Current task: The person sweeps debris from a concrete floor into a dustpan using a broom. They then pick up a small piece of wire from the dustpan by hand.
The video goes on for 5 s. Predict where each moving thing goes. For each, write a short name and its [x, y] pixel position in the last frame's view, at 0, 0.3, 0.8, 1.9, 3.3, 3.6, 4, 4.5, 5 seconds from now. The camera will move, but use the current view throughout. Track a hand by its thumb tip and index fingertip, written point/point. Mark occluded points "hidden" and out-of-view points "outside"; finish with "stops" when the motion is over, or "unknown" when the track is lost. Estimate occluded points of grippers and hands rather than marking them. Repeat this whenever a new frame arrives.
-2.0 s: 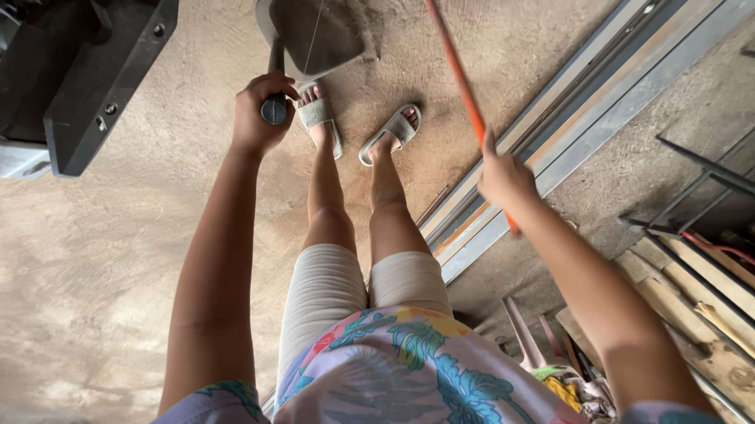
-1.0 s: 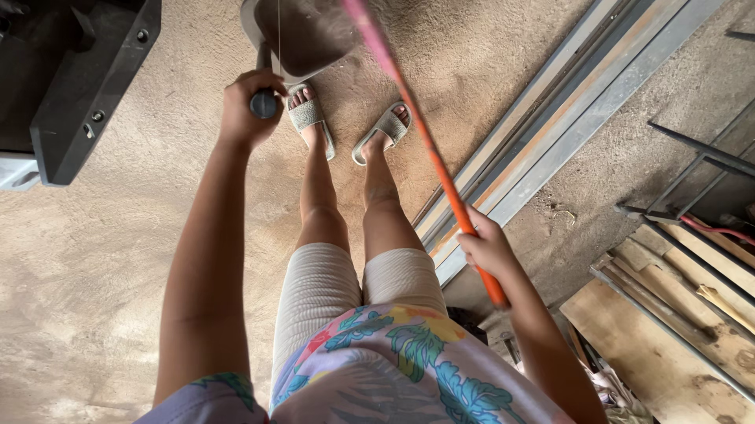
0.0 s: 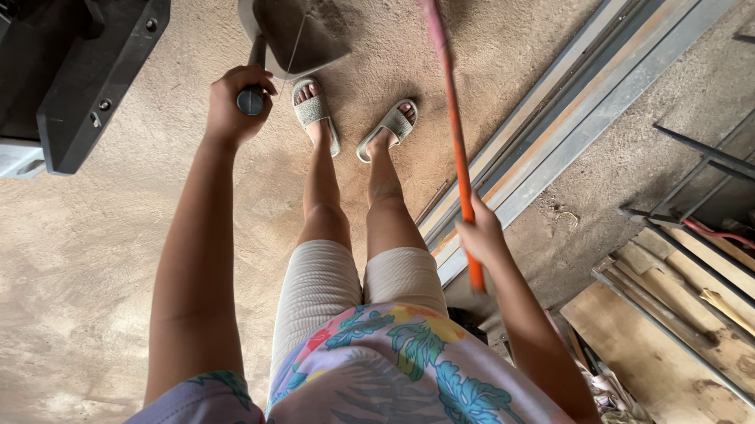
pink broom with orange handle: [454, 112] [379, 129] [442, 123] [430, 144] [515, 132] [457, 95] [487, 99] [480, 107] [445, 75]
gray long-handled dustpan: [287, 35] [287, 37] [286, 39] [293, 59] hidden hidden outside outside outside
left hand: [266, 97]/[270, 91] [268, 98]/[272, 92] [264, 98]/[266, 90] [271, 122]/[269, 110] unknown
right hand: [459, 225]/[467, 184] [398, 214]/[404, 178] [451, 221]/[459, 184] [473, 263]/[475, 220] [495, 227]/[506, 197] [449, 219]/[462, 187] [455, 210]/[472, 182] [453, 227]/[468, 201] [442, 217]/[457, 186]

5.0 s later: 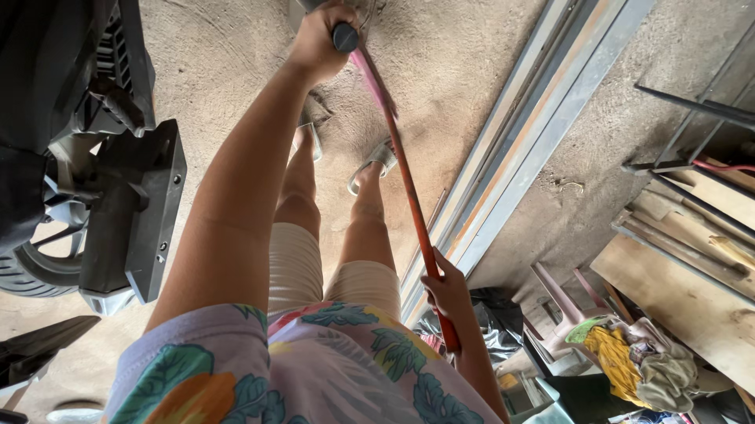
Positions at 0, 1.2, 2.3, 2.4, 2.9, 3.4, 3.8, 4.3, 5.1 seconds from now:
pink broom with orange handle: [402, 163] [395, 142] [430, 142] [420, 143] [429, 158] [453, 129] [406, 143] [391, 135] [395, 137]
gray long-handled dustpan: [340, 21] [348, 34] [356, 41] [356, 43] [351, 37] [313, 32] stops
left hand: [349, 39]/[358, 32] [345, 49]/[359, 40] [352, 50]/[361, 43] [354, 50]/[363, 43] [335, 47]/[343, 29] [295, 29]/[294, 19] [307, 31]/[310, 29] [310, 24]/[311, 21] [311, 25]/[307, 20]
right hand: [423, 278]/[432, 245] [422, 239]/[420, 211] [432, 242]/[437, 210] [424, 228]/[429, 197] [443, 268]/[448, 238] [443, 229]/[457, 200] [424, 253]/[432, 223] [407, 239]/[415, 205] [418, 234]/[425, 199]

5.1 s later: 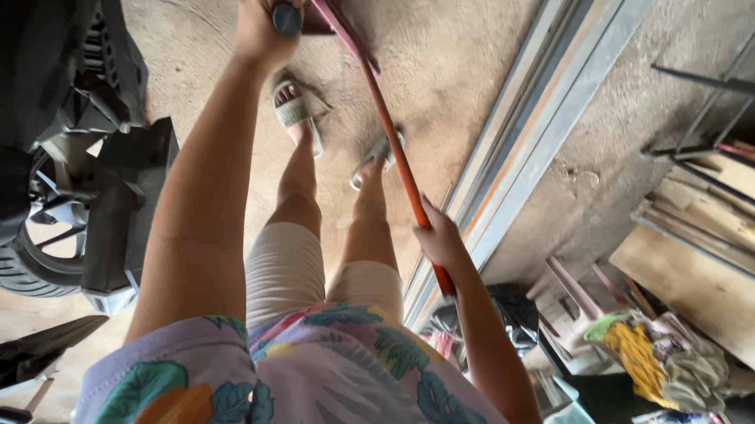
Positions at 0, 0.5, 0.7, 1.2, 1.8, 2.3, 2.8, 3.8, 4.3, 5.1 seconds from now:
pink broom with orange handle: [388, 124] [440, 151] [445, 133] [458, 125] [416, 107] [425, 129] [434, 94] [377, 102] [374, 104] [351, 117]
gray long-handled dustpan: [302, 16] [280, 11] [261, 14] outside outside outside outside outside outside [244, 6]
left hand: [294, 9]/[290, 4] [236, 43]/[232, 30] [219, 53]/[215, 45] [253, 38]/[252, 30] [253, 44]/[252, 35] [253, 43]/[253, 31] [256, 49]/[254, 37] [261, 48]/[260, 39] [259, 46]/[258, 40] [262, 50]/[264, 46]
right hand: [415, 225]/[422, 188] [448, 262]/[460, 228] [457, 256]/[470, 223] [464, 252]/[483, 219] [436, 225]/[449, 187] [438, 235]/[450, 204] [442, 212]/[456, 177] [399, 198]/[404, 169] [387, 191]/[395, 160] [394, 217]/[399, 184]

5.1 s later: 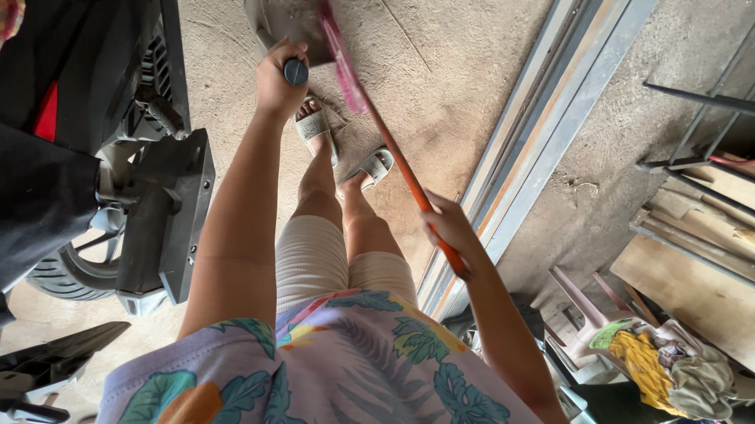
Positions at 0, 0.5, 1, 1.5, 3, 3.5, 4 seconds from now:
pink broom with orange handle: [381, 127] [400, 134] [435, 128] [480, 82] [459, 115] [465, 114] [473, 113]
gray long-handled dustpan: [290, 29] [297, 30] [309, 36] [348, 40] [315, 30] stops
thin piece of wire: [407, 37] [407, 37] [407, 37] [407, 37] [407, 37] outside outside
left hand: [302, 68]/[305, 65] [305, 65]/[305, 62] [306, 71]/[306, 68] [359, 80]/[359, 73] [376, 60]/[376, 68] [369, 23]/[365, 27] [401, 30]/[400, 22]
right hand: [420, 218]/[423, 189] [411, 225]/[418, 194] [454, 230]/[459, 203] [519, 190]/[517, 149] [432, 218]/[433, 225] unknown

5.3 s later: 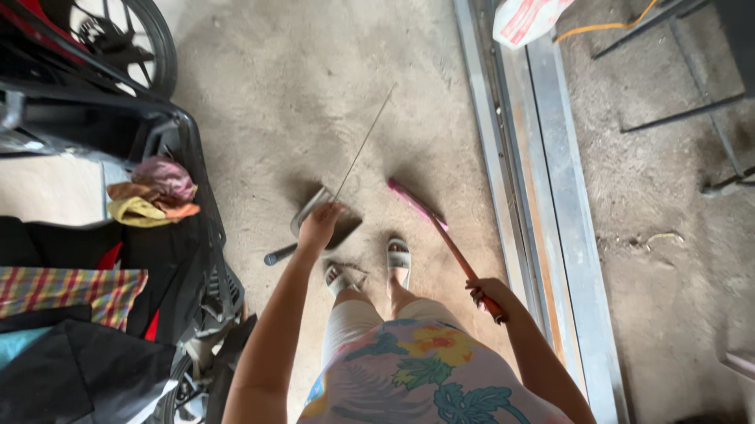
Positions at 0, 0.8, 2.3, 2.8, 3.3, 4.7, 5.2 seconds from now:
pink broom with orange handle: [451, 244] [452, 249] [451, 257] [450, 255] [450, 253] [416, 237] [397, 226]
thin piece of wire: [363, 144] [376, 199] [355, 364] [372, 336] [369, 328] [393, 358] [391, 336]
left hand: [337, 208]/[346, 210] [326, 198]/[325, 211] [357, 234]/[349, 206] [369, 224]/[364, 199] [369, 225]/[368, 204] [384, 241]/[399, 227] [379, 227]/[380, 218]
right hand: [468, 282]/[466, 286] [463, 275]/[464, 282] [458, 280]/[459, 287] [458, 278]/[459, 285] [458, 278]/[459, 285] [432, 240]/[427, 243] [406, 235]/[393, 235]

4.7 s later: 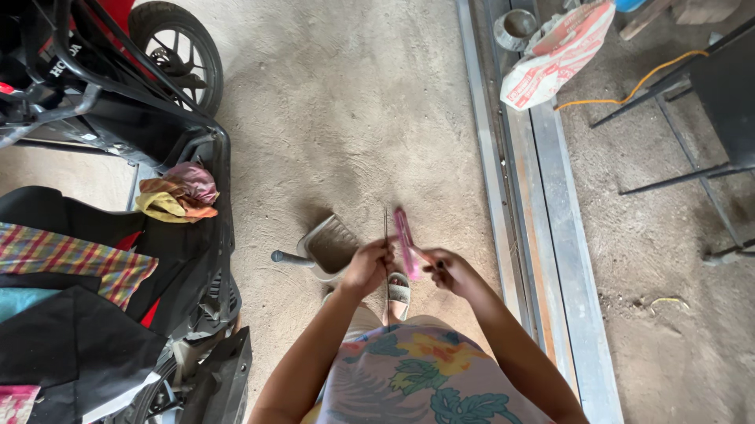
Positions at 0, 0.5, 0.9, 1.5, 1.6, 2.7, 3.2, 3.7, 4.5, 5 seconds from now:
pink broom with orange handle: [415, 251] [398, 231] [395, 246] [398, 244] [394, 245] [420, 246] [455, 299] outside outside outside
gray long-handled dustpan: [323, 249] [323, 249] [323, 249] [323, 249] [323, 249] [322, 243] [335, 278] [376, 358] outside outside
thin piece of wire: [386, 253] [384, 240] [361, 221] [379, 227] [368, 227] [288, 258] [283, 336] [317, 397] outside hidden
left hand: [385, 244]/[400, 234] [381, 232]/[384, 223] [369, 232]/[372, 224] [381, 231]/[386, 222] [369, 229]/[373, 221] [307, 271]/[301, 265] [297, 306]/[295, 303] [340, 373]/[337, 369] outside outside
right hand: [430, 254]/[426, 259] [406, 239]/[394, 242] [398, 250]/[395, 246] [399, 259]/[401, 245] [403, 253]/[406, 243] [454, 268]/[454, 271] [488, 320]/[485, 327] outside outside outside

